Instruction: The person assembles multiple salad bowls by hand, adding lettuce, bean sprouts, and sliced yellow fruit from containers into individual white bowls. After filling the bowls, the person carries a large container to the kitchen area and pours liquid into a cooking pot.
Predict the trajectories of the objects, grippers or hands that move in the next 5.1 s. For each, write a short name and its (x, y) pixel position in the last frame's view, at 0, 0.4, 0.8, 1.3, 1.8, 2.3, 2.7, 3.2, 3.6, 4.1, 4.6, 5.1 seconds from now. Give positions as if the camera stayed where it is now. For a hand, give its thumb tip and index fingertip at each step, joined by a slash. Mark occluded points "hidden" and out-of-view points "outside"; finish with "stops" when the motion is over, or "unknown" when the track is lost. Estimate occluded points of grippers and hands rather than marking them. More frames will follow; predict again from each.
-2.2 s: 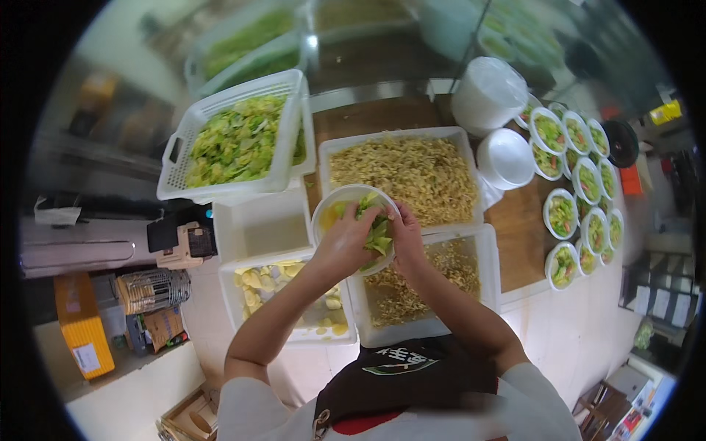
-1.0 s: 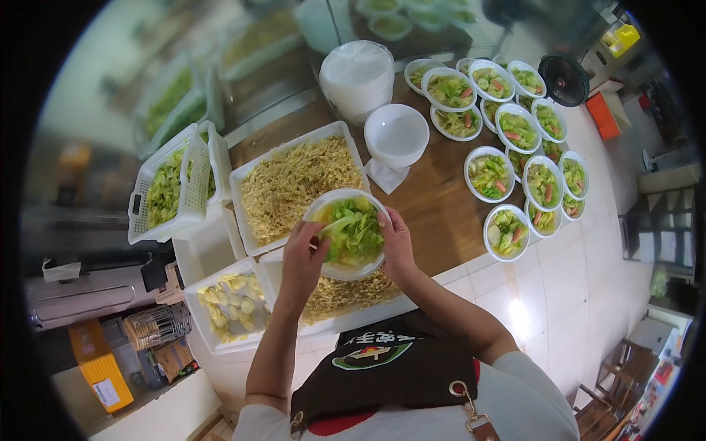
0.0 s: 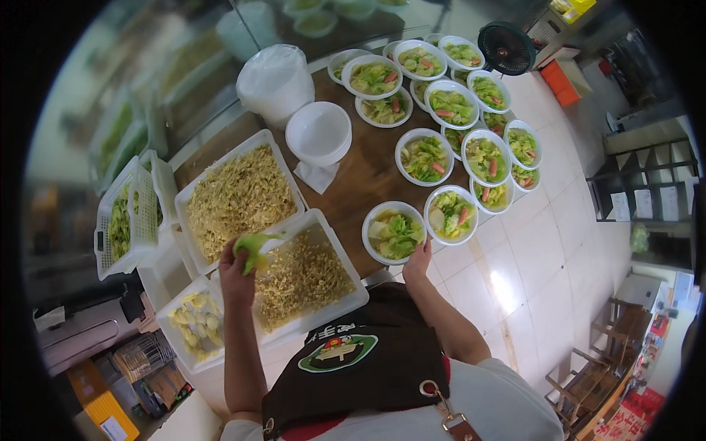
white plastic bowl: hidden hidden hidden (337, 130) (353, 122) (363, 205) (324, 233) (288, 266) (285, 262) (307, 247) (281, 271) (302, 253)
lettuce leaf: (254, 248) (114, 268) hidden hidden hidden hidden hidden hidden hidden hidden hidden hidden
handful of bean sprouts: hidden hidden hidden hidden hidden (287, 275) (263, 290) (257, 284) (292, 265) (313, 251) (286, 274) (307, 256)
left hand: (243, 249)/(241, 237) (106, 269)/(104, 261) (137, 228)/(133, 223) (275, 305)/(264, 294) (320, 273)/(291, 259) (295, 287)/(287, 271) (268, 296)/(261, 283) (267, 291)/(257, 274) (249, 295)/(241, 287) (264, 303)/(258, 295) (251, 287)/(249, 284) (214, 321)/(204, 322)
right hand: (420, 236)/(421, 228) (440, 249)/(434, 245) (430, 262)/(426, 260) (353, 133)/(371, 119) (383, 119)/(387, 112) (394, 196)/(392, 185) (348, 219)/(343, 206) (302, 247)/(297, 238) (305, 241)/(299, 234) (326, 229)/(320, 221) (295, 250)/(291, 244) (314, 235)/(312, 226)

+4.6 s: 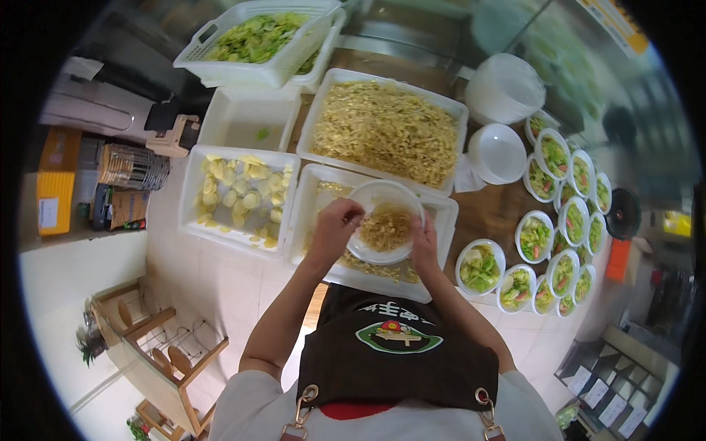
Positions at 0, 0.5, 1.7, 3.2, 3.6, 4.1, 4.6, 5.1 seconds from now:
white plastic bowl: (384, 222) (412, 224) (374, 220) (343, 213) (345, 208) (352, 205) (357, 193) (401, 208)
handful of bean sprouts: (385, 228) (415, 230) (376, 227) (329, 225) (341, 233) hidden hidden hidden
handful of yellow slices: hidden hidden (253, 190) (345, 215) (354, 213) (352, 208) (357, 197) (399, 211)
handful of yellow slices: hidden hidden hidden (295, 205) (339, 198) (346, 198) (354, 190) (400, 205)
left hand: (360, 216)/(360, 212) (251, 203)/(239, 195) (261, 192)/(258, 187) (306, 213)/(300, 193) (330, 202)/(334, 190) (336, 201)/(340, 184) (253, 108)/(254, 101) (297, 69)/(302, 40)
right hand: (416, 219)/(412, 209) (443, 222)/(440, 212) (406, 214)/(403, 203) (375, 202)/(368, 194) (382, 198)/(374, 189) (389, 196)/(380, 185) (397, 189)/(391, 181) (435, 218)/(436, 212)

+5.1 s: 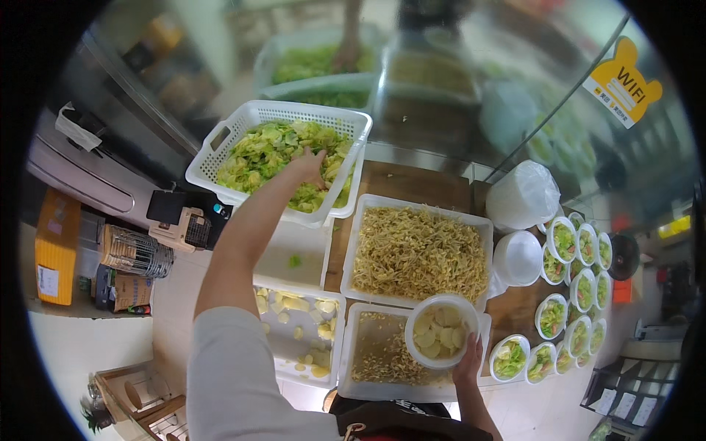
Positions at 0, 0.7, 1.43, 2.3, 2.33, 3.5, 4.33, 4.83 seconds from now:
white plastic bowl: (442, 331) (404, 300) (451, 331) (465, 332) (462, 332) (510, 331) (524, 310) (509, 307)
handful of yellow slices: (441, 333) (398, 301) hidden hidden hidden hidden hidden hidden
handful of yellow slices: (441, 327) (397, 293) hidden hidden hidden hidden hidden hidden
handful of lettuce: (316, 168) (285, 142) (473, 338) (467, 331) (464, 331) (515, 330) (526, 312) (508, 308)
small lettuce leaf: hidden hidden hidden hidden hidden hidden (385, 301) (269, 259)
left hand: (322, 191)/(320, 153) (284, 151)/(291, 138) (451, 338)/(465, 317) (398, 254)/(405, 219) (421, 288)/(434, 258) (478, 340)/(497, 325) (373, 293)/(375, 282) (235, 248)/(235, 241)
right hand: (475, 336)/(472, 327) (438, 299)/(431, 287) (472, 315)/(459, 304) (486, 316)/(472, 305) (484, 314)/(470, 304) (522, 317)/(511, 304) (529, 309)/(524, 306) (515, 313)/(517, 308)

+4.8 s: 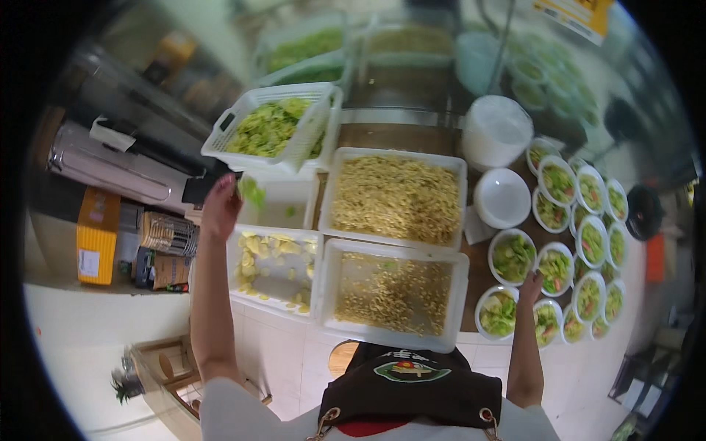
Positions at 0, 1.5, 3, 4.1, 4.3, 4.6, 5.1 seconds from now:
short stack of white bowls: (502, 198) (502, 198) (502, 198) (502, 198) (502, 198) (505, 197) (501, 147)
left hand: (226, 184)/(227, 180) (248, 265)/(250, 256) (283, 299)/(285, 292) (260, 323)/(260, 318) (266, 329)/(266, 324) (273, 317)/(274, 311) (273, 325)/(272, 319)
right hand: (526, 269)/(529, 264) (546, 248)/(545, 244) (521, 189)/(538, 185) (404, 102)/(413, 105) (503, 163)/(514, 158) (528, 194)/(529, 189) (512, 160)/(514, 158)

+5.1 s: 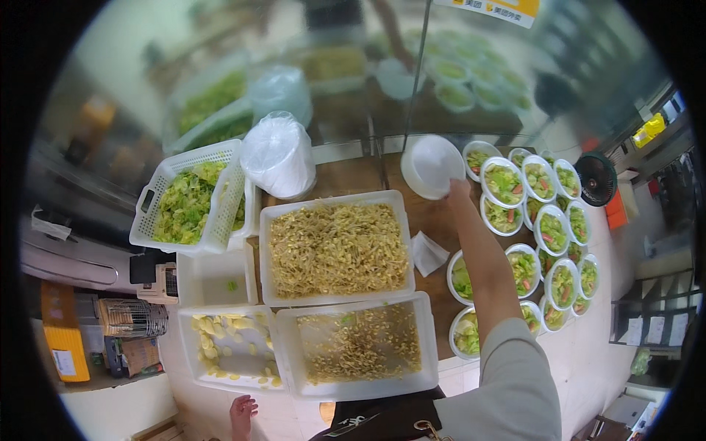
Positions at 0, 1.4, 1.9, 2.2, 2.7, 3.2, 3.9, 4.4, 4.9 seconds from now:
white plastic bowl: hidden (496, 314) (488, 315) (478, 325) (436, 319) (388, 332) (415, 331) (394, 327) (347, 340)
short stack of white bowls: (432, 166) (349, 165) stops
handful of bean sprouts: hidden hidden hidden (396, 338) (342, 347) (409, 336) (422, 334) (399, 330) (355, 341)
handful of yellow slices: hidden hidden hidden hidden hidden hidden hidden (214, 329) (225, 344)
left hand: (249, 404)/(247, 397) (380, 363)/(375, 345) (398, 343)/(397, 326) (395, 354)/(399, 341) (344, 356)/(342, 342) (403, 342)/(403, 323) (232, 351)/(221, 351) (224, 327)/(211, 327) (223, 340)/(220, 336)
right hand: (446, 176)/(448, 172) (518, 323)/(509, 315) (513, 320)/(504, 311) (503, 329)/(497, 318) (462, 319)/(464, 304) (424, 322)/(414, 310) (448, 321)/(439, 312) (424, 318)/(419, 308) (373, 327)/(371, 317)

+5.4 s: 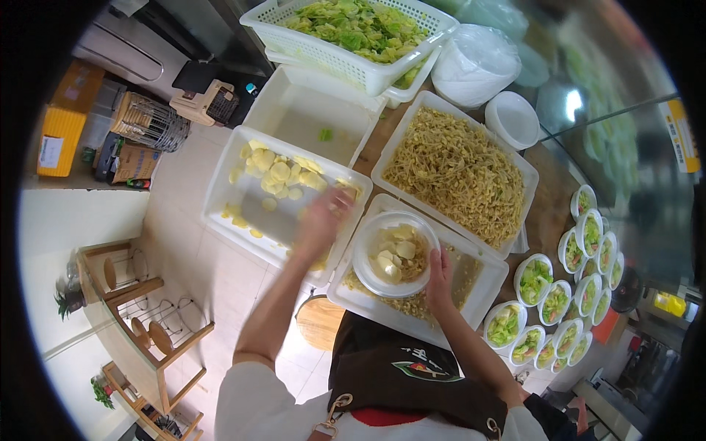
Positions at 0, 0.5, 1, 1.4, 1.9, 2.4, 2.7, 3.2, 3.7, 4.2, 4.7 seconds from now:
white plastic bowl: (396, 254) (408, 256) (388, 247) (403, 254) (422, 252) (407, 248) (417, 242) (442, 243) (437, 231) (428, 187) (455, 216)
handful of bean sprouts: (410, 256) (421, 259) (403, 255) (407, 273) (437, 270) (425, 266) hidden hidden hidden hidden hidden
handful of yellow slices: (393, 257) (398, 256) (381, 245) (401, 253) (417, 253) (406, 249) (411, 242) (436, 244) (430, 231) (423, 190) hidden
handful of yellow slices: hidden (284, 181) (329, 221) (407, 256) (422, 254) (410, 245) (418, 239) (441, 242) (437, 230) (430, 187) hidden
handful of lettuce: hidden hidden hidden hidden hidden hidden hidden (353, 39) (380, 44) (405, 29) (485, 226)
left hand: (346, 209)/(341, 191) (293, 187)/(284, 171) (340, 225)/(339, 209) (348, 237)/(350, 223) (300, 213)/(290, 194) (334, 219)/(336, 211) (362, 119)/(370, 98) (359, 58)/(358, 36) (379, 63)/(389, 45) (401, 46)/(420, 31) (470, 246)/(486, 220)
right hand: (433, 251)/(425, 239) (447, 256)/(442, 245) (426, 245)/(419, 232) (444, 252)/(436, 239) (461, 256)/(452, 244) (448, 248)/(441, 236) (459, 244)/(451, 231) (479, 260)/(470, 248) (478, 249)/(470, 235) (472, 203)/(462, 188) (496, 229)/(484, 214)

